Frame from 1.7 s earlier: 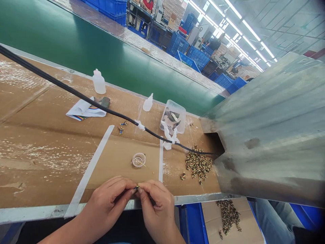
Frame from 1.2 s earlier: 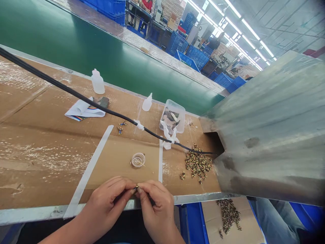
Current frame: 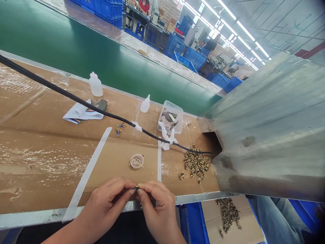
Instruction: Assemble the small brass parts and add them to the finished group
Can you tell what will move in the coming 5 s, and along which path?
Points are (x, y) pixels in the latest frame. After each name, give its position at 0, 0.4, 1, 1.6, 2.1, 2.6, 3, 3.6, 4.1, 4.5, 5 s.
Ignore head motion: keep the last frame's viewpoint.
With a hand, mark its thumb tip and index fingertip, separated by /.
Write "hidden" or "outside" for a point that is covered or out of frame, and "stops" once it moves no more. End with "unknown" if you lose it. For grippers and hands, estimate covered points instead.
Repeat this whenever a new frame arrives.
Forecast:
small brass and blue assembly: (137, 188) (136, 195) (136, 189) (135, 189) (133, 188) (124, 175) stops
thin wooden stick: (138, 163) (138, 163) (138, 163) (138, 163) (138, 163) (139, 165) (139, 165) (137, 172) (132, 176) (130, 178) (132, 178)
left hand: (132, 191)/(137, 192) (136, 192)/(136, 202) (134, 190)/(126, 212) (135, 190)/(138, 194) (132, 191)/(136, 191) (124, 181)/(126, 176) (123, 179)/(125, 175) (122, 179)/(125, 176) stops
right hand: (142, 192)/(133, 191) (143, 196)/(136, 191) (140, 193)/(136, 192) (142, 193)/(135, 190) (140, 193)/(134, 189) (144, 169)/(140, 166) (145, 168)/(141, 168) (150, 172)/(146, 178) (145, 176)/(140, 180) (141, 183)/(135, 183) (142, 184)/(136, 184)

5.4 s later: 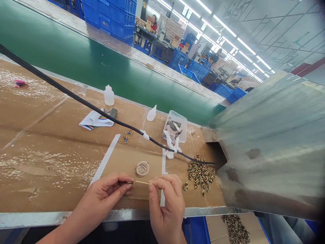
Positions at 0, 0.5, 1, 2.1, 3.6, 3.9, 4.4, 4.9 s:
small brass and blue assembly: (131, 182) (130, 183) (130, 183) (132, 183) (133, 183) (136, 188) (137, 187) (139, 190)
thin wooden stick: (143, 182) (139, 185) (139, 184) (146, 170) (143, 172) stops
left hand: (131, 186)/(134, 183) (130, 186)/(132, 184) (130, 186)/(133, 184) (132, 186)/(133, 184) (134, 187)/(134, 184) (138, 189)/(139, 191) (140, 188)/(140, 190) (141, 191)/(141, 192)
right hand: (155, 186)/(150, 189) (151, 189)/(146, 190) (151, 189)/(145, 190) (153, 174)/(150, 172) (162, 184)/(159, 187) (152, 188)/(147, 189) (147, 190)/(140, 188) (149, 190)/(143, 193)

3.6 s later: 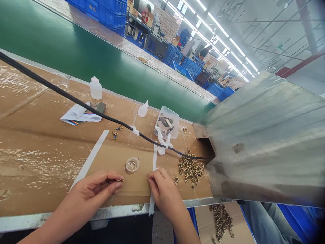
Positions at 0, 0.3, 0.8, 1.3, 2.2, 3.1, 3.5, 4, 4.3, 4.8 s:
small brass and blue assembly: (121, 180) (124, 185) (125, 184) (128, 186) (126, 188) (127, 187) (127, 188) (128, 189) stops
left hand: (122, 184)/(122, 181) (126, 186)/(127, 188) (127, 184)/(128, 187) (129, 188)/(129, 189) (130, 187)/(126, 192) (129, 189)/(127, 194) stops
right hand: (152, 180)/(149, 183) (141, 185)/(136, 186) (136, 186)/(128, 185) (137, 187)/(132, 189) (133, 192)/(127, 193) (133, 194)/(125, 191) (134, 194)/(128, 192) (135, 190)/(130, 197) stops

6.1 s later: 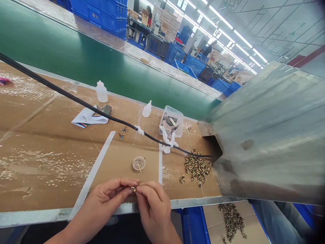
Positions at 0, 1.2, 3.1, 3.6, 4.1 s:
small brass part with blue end: hidden hidden (184, 178) (183, 178) (169, 181)
right hand: (141, 194)/(135, 191) (144, 191)/(139, 191) (188, 182)/(185, 178) (184, 182)/(182, 179) (170, 185)/(169, 183)

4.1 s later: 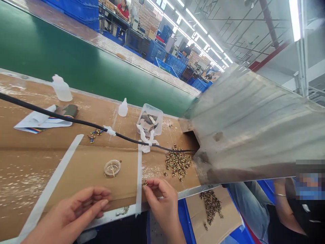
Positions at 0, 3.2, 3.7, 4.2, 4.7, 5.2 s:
small brass part with blue end: (146, 182) hidden hidden hidden (102, 189) (96, 189)

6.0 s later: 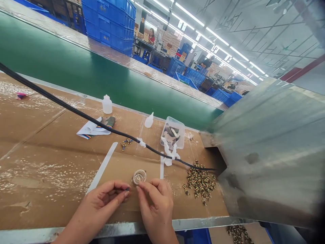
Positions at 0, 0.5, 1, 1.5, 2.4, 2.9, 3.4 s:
thin wooden stick: (139, 180) (142, 180) (140, 188) (135, 191) (142, 184) (143, 179) (137, 188)
right hand: (143, 189)/(139, 183) (149, 183)/(145, 184) (153, 186)/(149, 192) (146, 193)/(142, 195) (152, 187)/(148, 189) (149, 181)/(147, 184) (151, 184)/(147, 192)

